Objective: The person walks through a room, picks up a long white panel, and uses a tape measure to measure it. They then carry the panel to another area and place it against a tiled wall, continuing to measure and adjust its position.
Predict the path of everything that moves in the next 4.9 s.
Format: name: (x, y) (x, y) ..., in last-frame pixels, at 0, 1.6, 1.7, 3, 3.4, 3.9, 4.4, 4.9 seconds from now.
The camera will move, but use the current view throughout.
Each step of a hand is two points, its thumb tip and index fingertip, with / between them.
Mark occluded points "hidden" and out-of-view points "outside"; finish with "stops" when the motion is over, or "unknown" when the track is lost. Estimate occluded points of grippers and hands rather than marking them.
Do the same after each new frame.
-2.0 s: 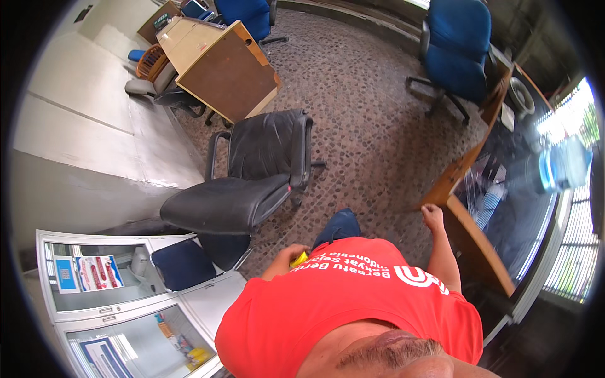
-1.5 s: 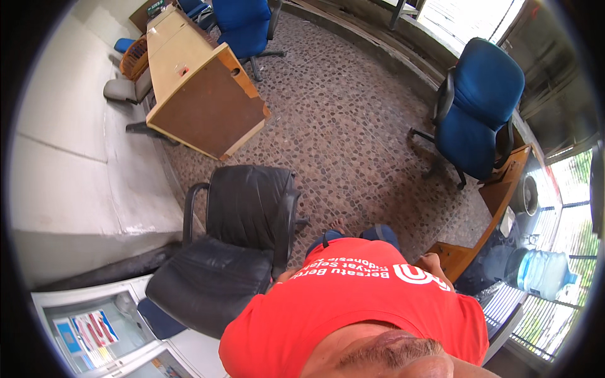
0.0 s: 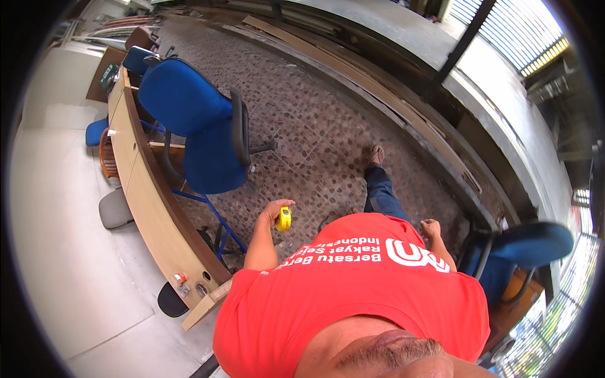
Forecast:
yellow tape measure: (284, 218) (279, 96) (279, 98) (272, 91) stops
left hand: (292, 198)/(296, 202) (291, 88)/(298, 93) (291, 89)/(299, 94) (285, 88)/(295, 87) stops
right hand: (424, 219)/(425, 221) (345, 74)/(349, 75) (344, 73)/(347, 74) (341, 67)/(344, 61) (341, 67)/(346, 69) (336, 64)/(341, 69) (330, 72)/(339, 71) (329, 73)/(340, 70)

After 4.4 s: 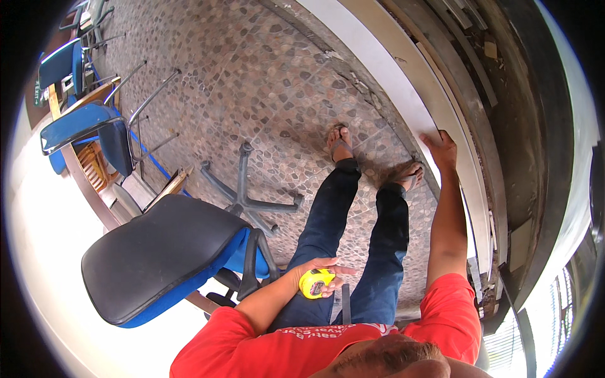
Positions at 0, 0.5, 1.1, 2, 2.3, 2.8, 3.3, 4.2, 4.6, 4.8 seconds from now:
narrower long white panel: (386, 74) (393, 80) (393, 81) (384, 71) (382, 65) (381, 61) (381, 80) (373, 79) (371, 77) (381, 86)
right hand: (422, 135)/(435, 131) (418, 138)/(437, 127) (414, 138)/(433, 129) (415, 138)/(439, 130) (413, 137)/(437, 122) (414, 137)/(433, 118) (409, 155)/(431, 137) (408, 148)/(429, 133) (403, 146)/(428, 129) (410, 144)/(432, 132)

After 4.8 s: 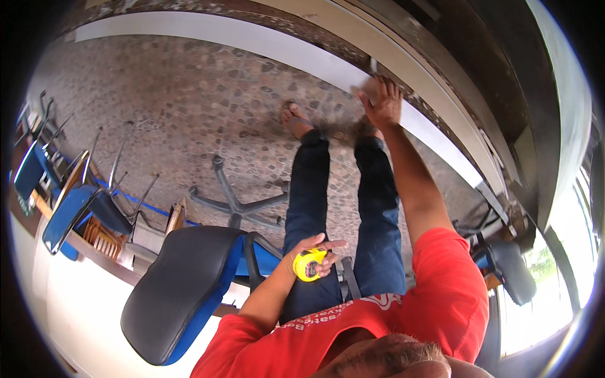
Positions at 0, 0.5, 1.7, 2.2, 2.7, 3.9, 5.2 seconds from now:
narrower long white panel: (295, 53) (307, 58) (298, 53) stops
wider long white panel: (336, 21) (336, 21) (336, 21) (336, 21) (327, 17) (319, 13) (344, 8)
right hand: (359, 93)/(377, 72) (387, 111)/(415, 108) (363, 108)/(392, 96) (387, 67)/(395, 55) (385, 62)/(387, 37) (394, 67)/(386, 42) (426, 54)/(431, 48)

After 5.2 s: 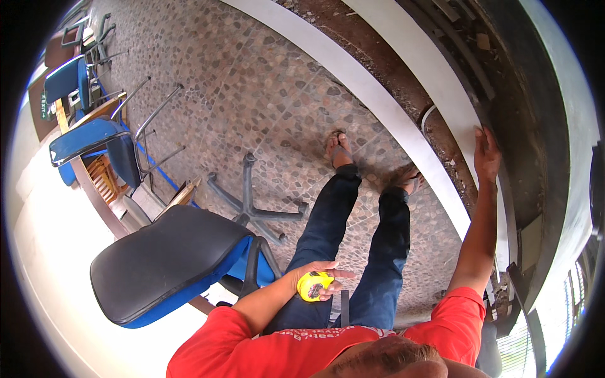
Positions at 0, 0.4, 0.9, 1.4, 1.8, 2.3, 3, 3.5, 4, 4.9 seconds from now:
yellow tape measure: (314, 286) (315, 284) (316, 286) (314, 285) (318, 271) (246, 215) (241, 330) outside outside outside
wider long white panel: (430, 68) (420, 76) (395, 91) (371, 115) (348, 161) (317, 197) (349, 283) (376, 339) outside outside
left hand: (335, 264)/(355, 279) (336, 263)/(355, 276) (338, 271)/(355, 275) (334, 265)/(351, 272) (329, 248)/(348, 241) (235, 177)/(256, 154) (246, 329)/(254, 304) outside unknown
right hand: (477, 131)/(482, 126) (467, 132)/(469, 129) (445, 128)/(448, 132) (405, 133)/(412, 136) (363, 154)/(375, 161) (350, 215)/(360, 214) (458, 284)/(455, 278) (468, 305)/(466, 300) (463, 327)/(462, 321) (457, 323)/(466, 312)

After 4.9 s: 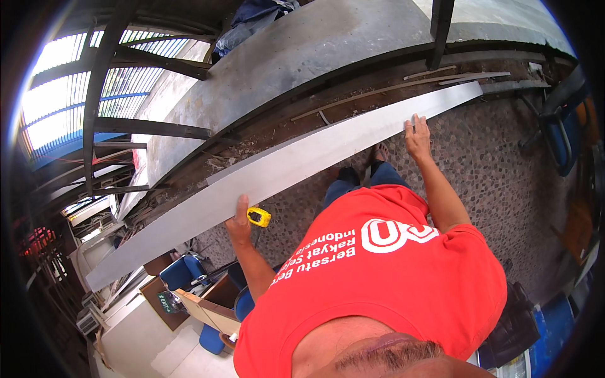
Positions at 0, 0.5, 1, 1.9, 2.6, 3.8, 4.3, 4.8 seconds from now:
right hand: (406, 123)/(417, 113) (391, 135)/(399, 120) (362, 162)/(358, 139) (391, 141)/(403, 120) (386, 146)/(393, 124) (395, 143)/(406, 123) (398, 138)/(410, 118) (398, 137)/(409, 118)

